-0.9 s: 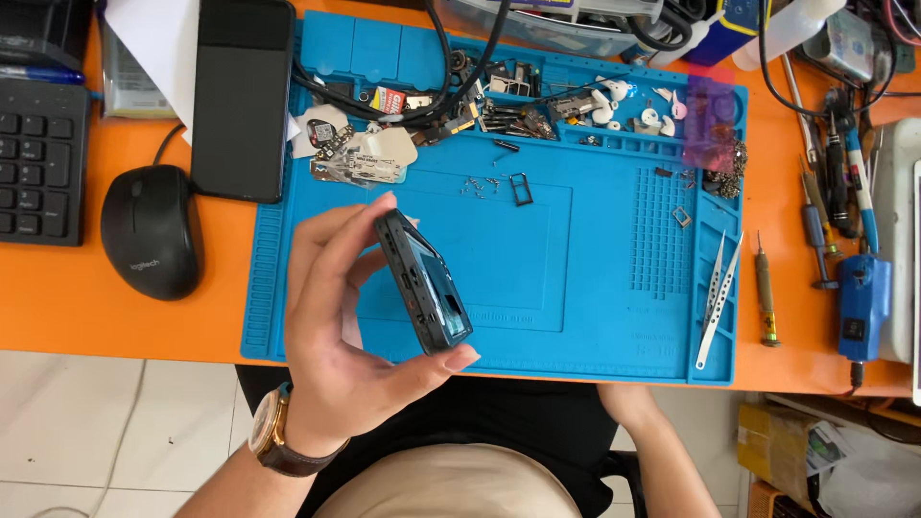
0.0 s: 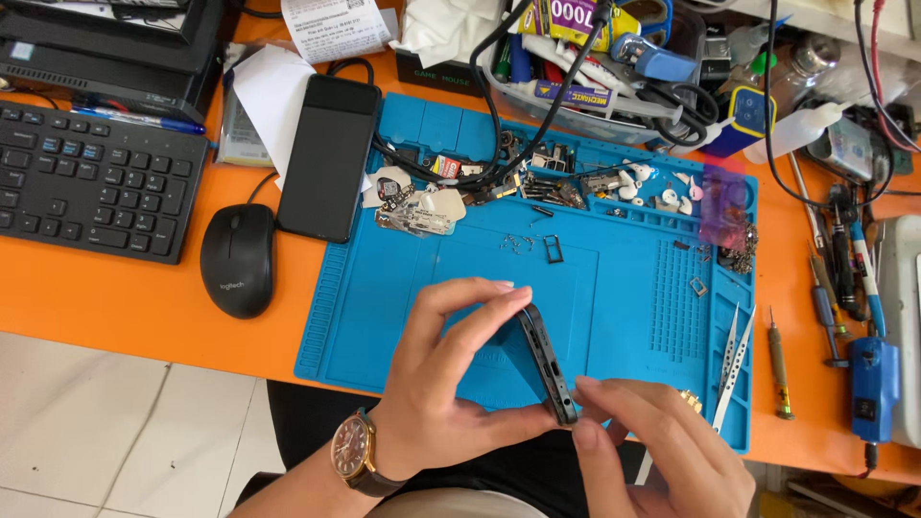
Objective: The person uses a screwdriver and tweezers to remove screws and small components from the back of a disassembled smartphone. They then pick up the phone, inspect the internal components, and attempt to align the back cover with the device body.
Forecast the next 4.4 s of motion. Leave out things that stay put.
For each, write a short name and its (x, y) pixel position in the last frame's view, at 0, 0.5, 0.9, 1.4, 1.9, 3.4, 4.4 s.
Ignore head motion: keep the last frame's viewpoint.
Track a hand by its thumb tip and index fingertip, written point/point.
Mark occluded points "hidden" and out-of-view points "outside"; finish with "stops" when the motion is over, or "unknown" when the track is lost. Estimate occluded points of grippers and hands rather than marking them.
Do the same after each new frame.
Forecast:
black disassembled smartphone: (544, 366) (547, 358) (526, 352) (495, 291) (567, 285) (554, 293) (477, 312)
left hand: (559, 420)/(522, 301) (574, 416)/(532, 312) (552, 402)/(494, 297) (541, 335)/(461, 227) (596, 321)/(556, 219) (587, 332)/(530, 224) (445, 316)/(428, 252)
right hand: (594, 412)/(581, 392) (602, 425)/(592, 376) (590, 402)/(581, 365) (528, 352)/(535, 362) (542, 367)/(530, 354) (542, 381)/(554, 372) (562, 381)/(555, 364)

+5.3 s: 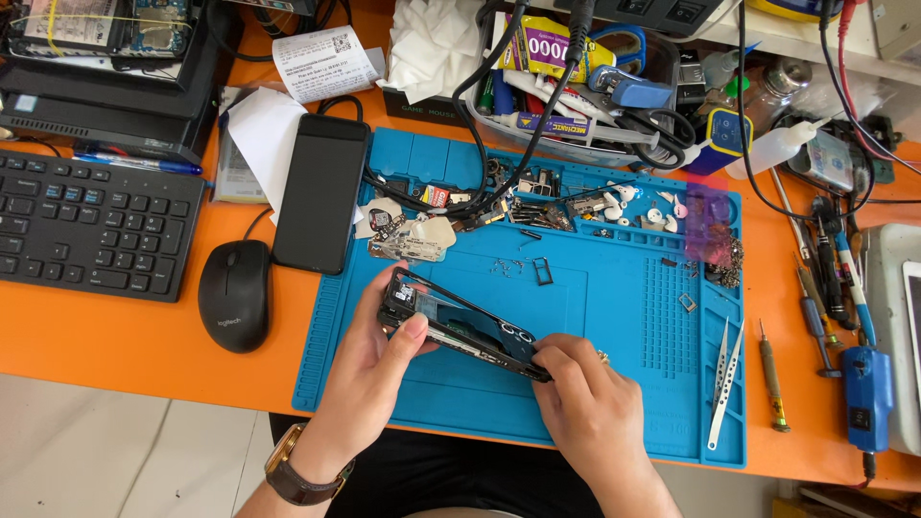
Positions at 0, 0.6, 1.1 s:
black disassembled smartphone: (463, 327) (462, 363) (460, 370)
left hand: (416, 327)/(412, 274) (421, 410)/(413, 309) (418, 424)/(415, 314)
right hand: (546, 373)/(544, 363) (562, 393)/(555, 347) (506, 424)/(519, 324)

